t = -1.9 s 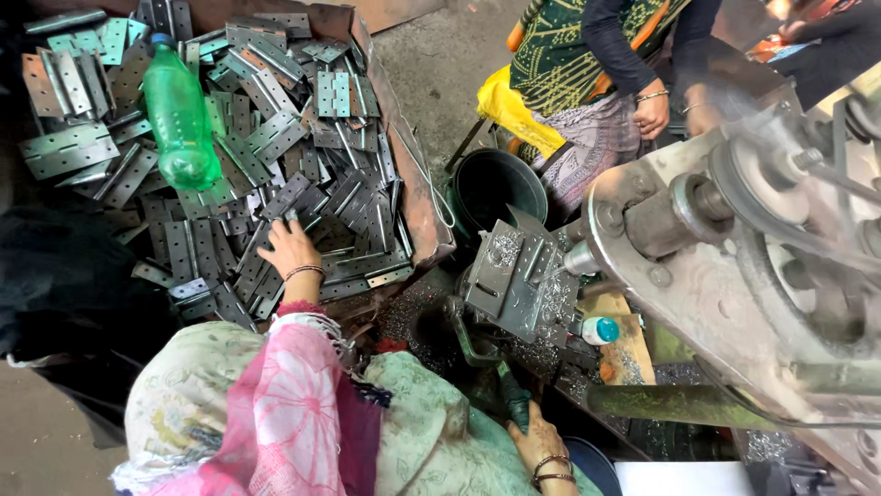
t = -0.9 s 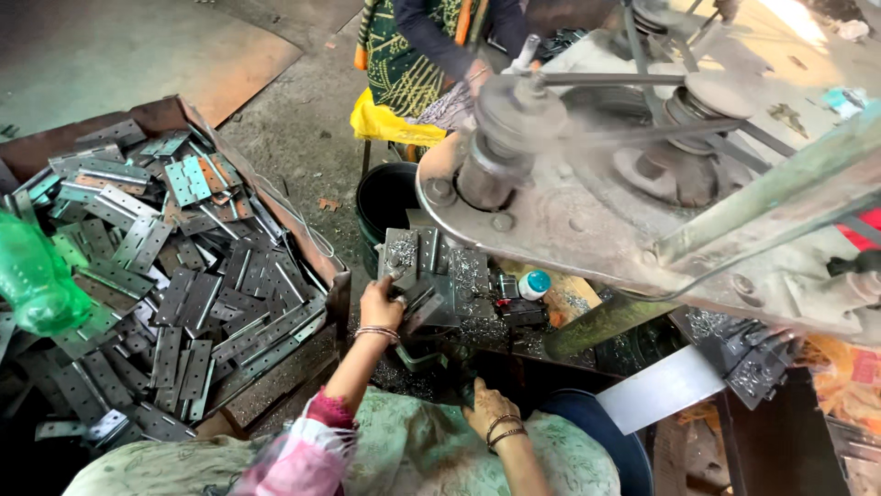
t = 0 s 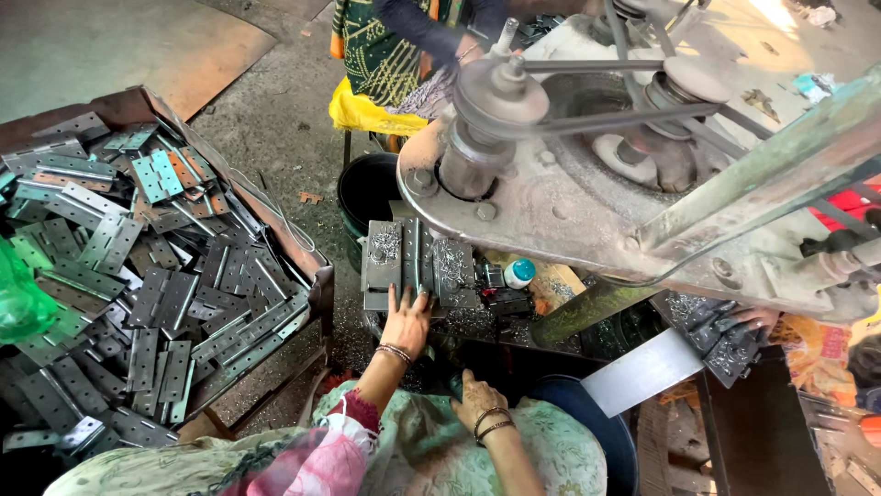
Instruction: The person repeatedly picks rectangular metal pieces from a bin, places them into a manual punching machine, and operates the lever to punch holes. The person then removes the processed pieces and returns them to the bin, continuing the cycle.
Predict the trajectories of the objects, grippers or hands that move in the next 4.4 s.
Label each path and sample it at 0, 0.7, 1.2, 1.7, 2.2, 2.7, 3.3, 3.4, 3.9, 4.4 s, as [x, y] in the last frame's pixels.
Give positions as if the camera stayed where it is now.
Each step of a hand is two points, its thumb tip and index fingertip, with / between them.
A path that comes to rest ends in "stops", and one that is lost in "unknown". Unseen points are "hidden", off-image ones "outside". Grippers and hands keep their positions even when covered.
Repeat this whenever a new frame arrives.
steel hinge with holes: [417, 238] [416, 225] [416, 219] hidden hidden hidden hidden hidden hidden hidden
steel hinge with holes: [417, 280] [419, 269] [420, 259] [422, 248] [424, 243] [422, 241] [421, 303] [412, 310] [449, 285] [422, 284]
left hand: [421, 321]/[429, 296] [415, 306]/[411, 300] [415, 295]/[412, 284] [414, 282]/[411, 272] [418, 267]/[415, 261] [417, 268]/[414, 257] [406, 333]/[410, 318] [408, 326]/[412, 309] [397, 291]/[397, 270] [428, 317]/[418, 305]
right hand: [452, 402]/[468, 380] [457, 415]/[470, 387] [450, 419]/[466, 385] [457, 427]/[464, 395] [460, 414]/[472, 388] [457, 416]/[470, 389] [450, 399]/[468, 371] [452, 385]/[471, 351] [460, 312]/[467, 295] [445, 373]/[451, 340]

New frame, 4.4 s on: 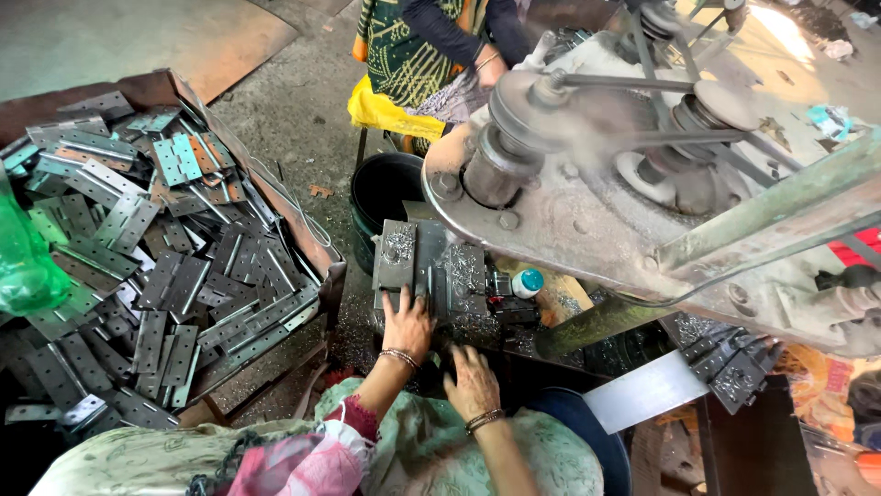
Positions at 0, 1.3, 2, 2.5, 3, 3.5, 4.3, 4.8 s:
metal lever with dark green grip: [443, 366] [452, 388] [451, 390] [451, 384] [456, 383] [450, 379] [461, 354] [465, 360]
steel hinge with holes: [429, 287] [431, 258] [432, 260] [431, 252] [432, 244] stops
left hand: [433, 320]/[424, 307] [424, 298]/[420, 287] [424, 300]/[422, 290] [424, 288]/[421, 277] [428, 288]/[424, 277] [417, 289]/[418, 273] [270, 310]/[260, 281] [185, 295]/[165, 272]
right hand: [446, 378]/[454, 345] [449, 421]/[469, 392] [451, 425]/[466, 397] [451, 427]/[463, 395] [459, 415]/[475, 387] [460, 415]/[477, 382] [487, 402]/[499, 372] [489, 407]/[499, 376]

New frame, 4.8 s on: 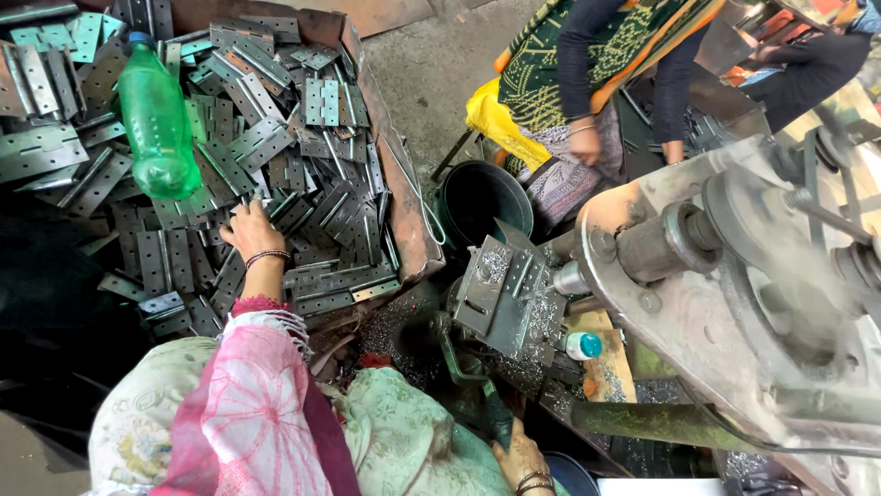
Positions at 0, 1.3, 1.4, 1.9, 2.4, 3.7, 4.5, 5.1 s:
metal lever with dark green grip: [489, 390] [467, 398] [468, 398] [471, 404] [459, 408] stops
steel hinge with holes: [523, 276] [523, 276] [523, 276] [521, 272] [523, 268] [528, 255] hidden hidden
steel hinge with holes: [256, 212] [481, 314] [481, 311] [486, 308] [486, 300] [497, 287] [500, 277] [505, 269]
left hand: [264, 223]/[256, 195] [478, 377]/[489, 353] [476, 368]/[486, 343] [475, 335]/[473, 320] [475, 333]/[471, 321] [480, 321]/[479, 308] [484, 309]/[480, 292] [483, 298]/[481, 287]
right hand: [494, 445]/[513, 419] [464, 429]/[485, 408] [463, 429]/[485, 408] [462, 437]/[488, 412] [443, 444]/[471, 420] [456, 443]/[474, 416] [448, 442]/[470, 419] [455, 452]/[466, 425]

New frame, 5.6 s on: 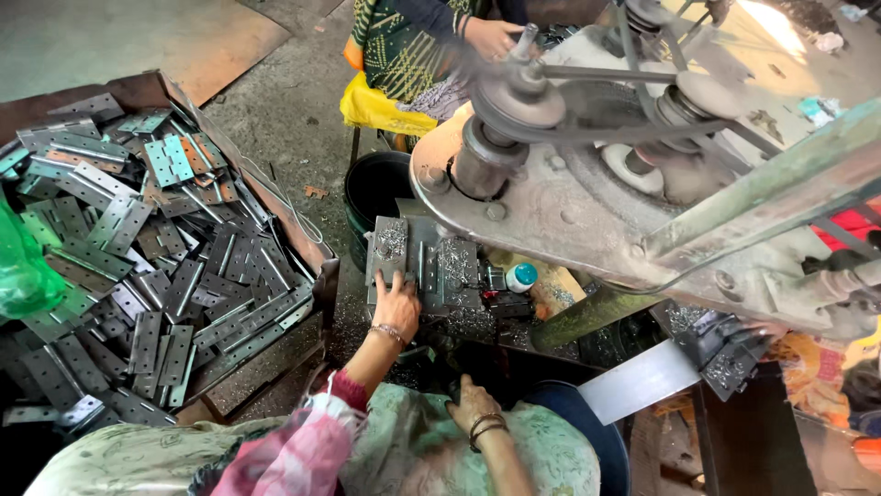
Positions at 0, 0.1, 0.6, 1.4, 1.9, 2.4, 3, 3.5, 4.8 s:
metal lever with dark green grip: [443, 366] [441, 369] [450, 361] [428, 361] [448, 375] [446, 380] [447, 386] [447, 381] [451, 343]
steel hinge with holes: [421, 267] [419, 289] [424, 320] [423, 287] [423, 272] [423, 268] [426, 258] [425, 246] [423, 240]
left hand: [412, 309]/[408, 301] [408, 329]/[405, 319] [414, 332]/[418, 316] [417, 319]/[411, 298] [426, 307]/[418, 304] [426, 304]/[418, 301] [424, 291]/[417, 287] [420, 285]/[415, 277] [288, 289]/[283, 276]
right hand: [448, 406]/[466, 386] [445, 404]/[463, 385] [453, 372]/[468, 344] [436, 340]/[433, 313] [454, 415]/[469, 370] [446, 416]/[465, 381] [445, 419]/[462, 387] [440, 423]/[458, 393] [471, 389]/[483, 362]

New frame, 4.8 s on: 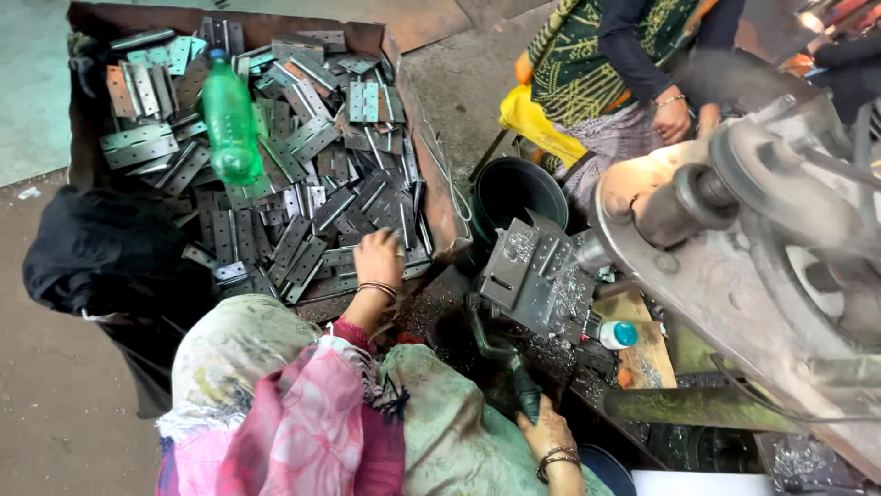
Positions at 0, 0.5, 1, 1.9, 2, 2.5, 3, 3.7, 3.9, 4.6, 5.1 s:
metal lever with dark green grip: [516, 364] [521, 370] [525, 380] [511, 376] [510, 374] [502, 379] [501, 392] [503, 393] [498, 396] [492, 398] [505, 391]
steel hinge with holes: [546, 255] [546, 255] [546, 255] [546, 255] [546, 255] [546, 255] [548, 253] [555, 241] [557, 239] hidden hidden
steel hinge with holes: [299, 201] [299, 201] [314, 206] [437, 219] [467, 249] [531, 301] [531, 287] [538, 277] [541, 273] [542, 272] [544, 264]
left hand: [400, 248]/[401, 235] [354, 248]/[348, 222] [339, 230]/[344, 210] [427, 238]/[427, 212] [461, 268]/[460, 243] [500, 323]/[517, 300] [508, 318]/[515, 306] [510, 304]/[511, 294] [511, 301]/[510, 290] [505, 303]/[504, 294] [511, 292]/[510, 285]
right hand: [518, 416]/[539, 397] [527, 425]/[548, 405] [531, 435]/[550, 410] [511, 424]/[531, 405] [505, 422]/[525, 406] [494, 413]/[515, 400] [490, 425]/[515, 409] [492, 427]/[514, 413] [481, 430]/[506, 414] [475, 435]/[500, 414] [493, 423]/[519, 408]

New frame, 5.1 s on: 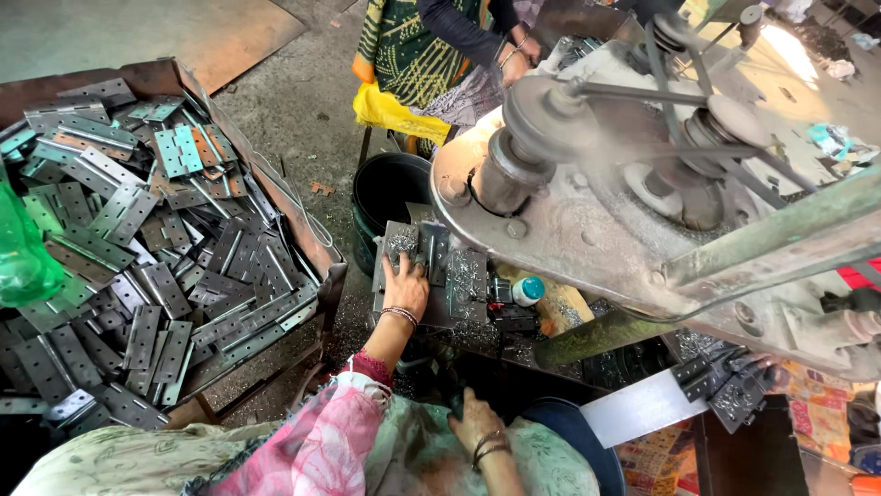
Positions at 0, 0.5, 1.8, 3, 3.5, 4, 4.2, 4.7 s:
metal lever with dark green grip: [449, 384] [448, 386] [443, 378] [421, 373] [445, 391] [451, 383] [446, 391] [453, 387]
steel hinge with holes: [432, 255] [433, 251] [423, 308] [425, 294] [427, 278] [430, 267] [433, 264] [432, 254]
left hand: [420, 289]/[418, 281] [426, 280]/[424, 269] [403, 342]/[409, 321] [420, 331]/[416, 312] [428, 312]/[418, 307] [423, 303]/[420, 293] [426, 302]/[423, 293] [426, 288]/[423, 278]
right hand: [449, 419]/[469, 393] [447, 422]/[468, 392] [444, 412]/[462, 393] [433, 336]/[433, 313] [443, 434]/[463, 397] [453, 419]/[470, 392] [452, 429]/[464, 393] [454, 422]/[470, 396]

